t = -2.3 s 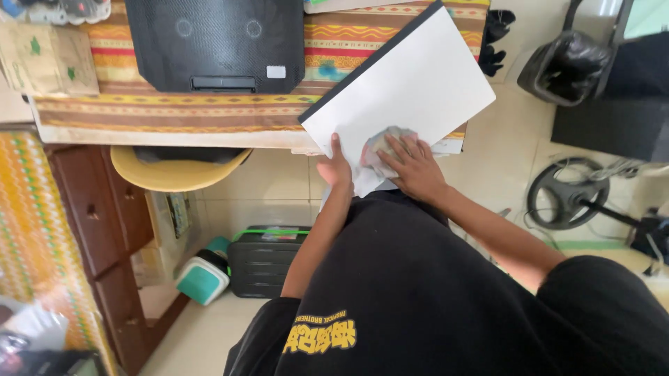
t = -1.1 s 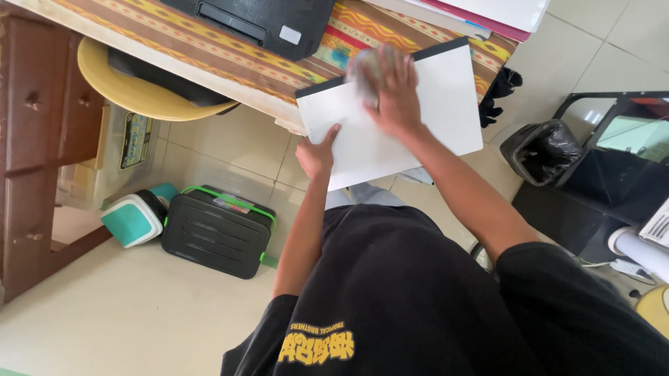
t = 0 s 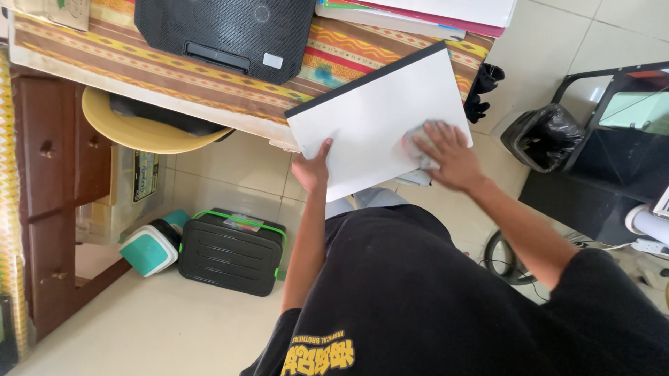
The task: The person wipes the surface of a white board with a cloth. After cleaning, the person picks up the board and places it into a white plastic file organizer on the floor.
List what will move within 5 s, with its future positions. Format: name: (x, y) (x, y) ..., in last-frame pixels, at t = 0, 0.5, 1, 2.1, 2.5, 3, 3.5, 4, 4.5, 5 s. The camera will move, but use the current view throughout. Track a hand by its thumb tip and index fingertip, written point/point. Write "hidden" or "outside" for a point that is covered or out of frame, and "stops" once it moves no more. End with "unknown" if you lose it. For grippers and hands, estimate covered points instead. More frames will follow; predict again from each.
white folder with black spine: (380, 120) (381, 117) (376, 116) (365, 120) (354, 116) stops
crumpled pastel cloth: (422, 146) (368, 100) (438, 114) (298, 174) (418, 108) (282, 150) (398, 74) (303, 107) (318, 86) (429, 114)
left hand: (331, 139)/(309, 139) (330, 139)/(309, 142) (326, 138)/(306, 140) (292, 137)/(298, 137) (283, 134)/(290, 141) (275, 124)/(294, 132) (269, 121)/(293, 140) (269, 117)/(295, 129) (280, 121)/(299, 134) (273, 115)/(297, 131)
right hand: (421, 169)/(412, 136) (370, 133)/(364, 96) (411, 137)/(426, 106) (300, 195)/(300, 165) (389, 127)/(409, 101) (267, 165)/(271, 134) (373, 66)/(392, 58) (300, 134)/(295, 104) (309, 115)/(312, 84) (398, 131)/(420, 116)

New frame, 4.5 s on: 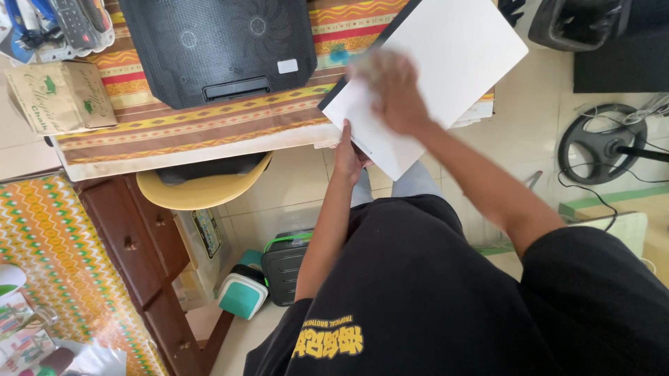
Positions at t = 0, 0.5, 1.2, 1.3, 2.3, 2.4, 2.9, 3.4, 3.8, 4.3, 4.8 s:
white folder with black spine: (422, 75) (422, 76) (420, 75) (420, 78) (416, 76) (414, 77) (416, 75) (412, 75) (411, 74) (407, 75) (415, 47)
crumpled pastel cloth: (374, 69) (499, 35) (363, 125) (348, 98) (351, 62) (353, 81) (458, 49) (417, 1) (389, 121) (518, 40) (559, 73)
left hand: (347, 123)/(365, 127) (342, 121)/(363, 125) (329, 118)/(355, 120) (324, 118)/(354, 118) (347, 116)/(360, 123) (344, 118)/(359, 123) (341, 116)/(360, 124) (338, 115)/(356, 126) (337, 118)/(354, 125) (357, 125)/(357, 129) (382, 143)/(418, 119)
right hand: (375, 102)/(369, 70) (470, 70)/(488, 43) (362, 150)/(346, 123) (347, 128)/(331, 100) (352, 99)/(341, 66) (353, 118)/(342, 87) (429, 86)/(437, 53) (411, 41)/(417, 17) (395, 139)/(384, 112) (505, 60)/(505, 51) (557, 80)/(547, 72)

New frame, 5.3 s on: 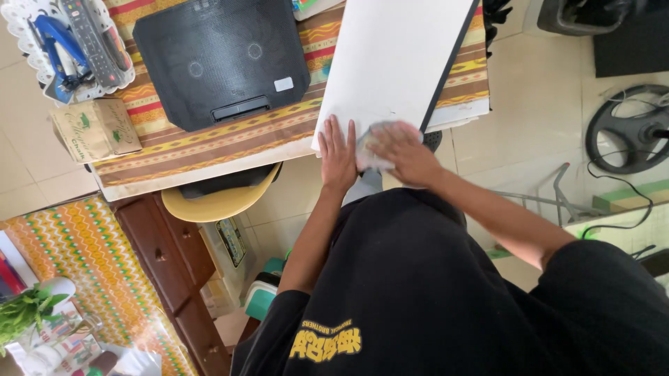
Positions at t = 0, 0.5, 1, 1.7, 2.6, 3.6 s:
white folder with black spine: (395, 57) (399, 67) (402, 78) (408, 71) (567, 1) outside
crumpled pastel cloth: (378, 146) (390, 45) (447, 33) (419, 168) (662, 83) outside
left hand: (354, 152)/(350, 119) (365, 157)/(344, 118) (375, 160)/(345, 119) (371, 153)/(355, 116) (465, 61)/(454, 51) outside
right hand: (386, 165)/(369, 140) (380, 79)/(377, 52) (436, 62)/(434, 31) (428, 183)/(412, 161) (656, 37)/(652, 23) outside

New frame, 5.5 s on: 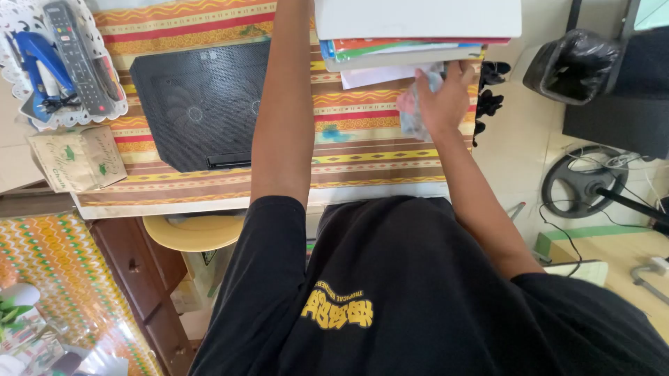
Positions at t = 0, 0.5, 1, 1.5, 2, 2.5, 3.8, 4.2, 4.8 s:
white folder with black spine: hidden hidden (428, 28) (404, 84) (406, 93) (409, 93) (376, 135) (370, 132) (383, 111)
crumpled pastel cloth: (416, 109) (413, 108) (452, 164) (504, 218) (438, 213) (422, 240) (429, 153) (386, 126) (418, 86)
stack of colored folders: (408, 48) (417, 44) (419, 56) (360, 152) (381, 157) (381, 155) (319, 173) (314, 173) (348, 158)
white papers and envelopes: (376, 76) (373, 82) (404, 116) (446, 149) (391, 125) (389, 130) (363, 155) (361, 149) (383, 119)
right hand: (418, 77)/(447, 59) (408, 57)/(443, 47) (435, 118)/(438, 107) (487, 148)/(481, 120) (428, 126)/(437, 112) (397, 155)/(384, 118) (407, 66)/(415, 23) (402, 66)/(387, 34) (405, 94)/(406, 50)

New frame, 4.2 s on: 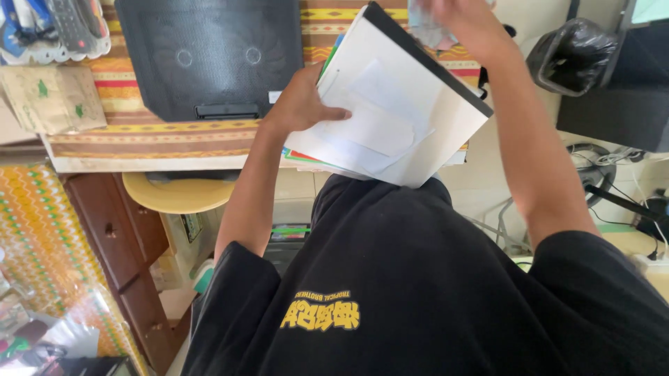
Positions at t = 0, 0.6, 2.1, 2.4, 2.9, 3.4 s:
white folder with black spine: (387, 102) (397, 90) (409, 92) (398, 99) (416, 113) (477, 153)
crumpled pastel cloth: (437, 21) (398, 27) stops
stack of colored folders: (319, 161) (354, 148) (341, 148) (323, 154) (337, 164) (389, 181)
white papers and envelopes: (376, 120) (398, 97) (408, 90) (402, 91) (419, 112) (479, 153)
left hand: (349, 118)/(345, 78) (374, 75)/(342, 14) (389, 86)/(356, 66) (384, 80)/(355, 54) (406, 100)/(377, 75) (471, 146)/(441, 111)
right hand: (422, 42)/(409, 12) (420, 75)/(424, 35) (441, 85)/(445, 73) (437, 88)/(440, 80) (453, 111)/(459, 104) (512, 158)/(512, 151)

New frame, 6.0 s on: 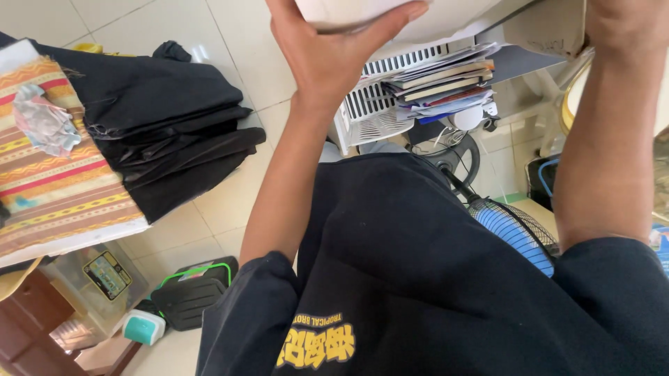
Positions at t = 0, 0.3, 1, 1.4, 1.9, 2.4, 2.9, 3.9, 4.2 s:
white folder with black spine: (450, 16) (443, 19) (459, 46) (473, 41) (446, 65) (452, 73) (453, 57) (477, 55) (468, 30)
stack of colored folders: (439, 29) (429, 27) (459, 17) (474, 12) (453, 28) (454, 25) (460, 11) (487, 5) outside
left hand: (407, 18)/outside (428, 29)/outside (395, 55)/(341, 31) (394, 51)/(340, 29) (383, 74)/(349, 33) (393, 84)/(356, 18) (420, 74)/outside (402, 76)/(383, 14) (405, 85)/(382, 40)

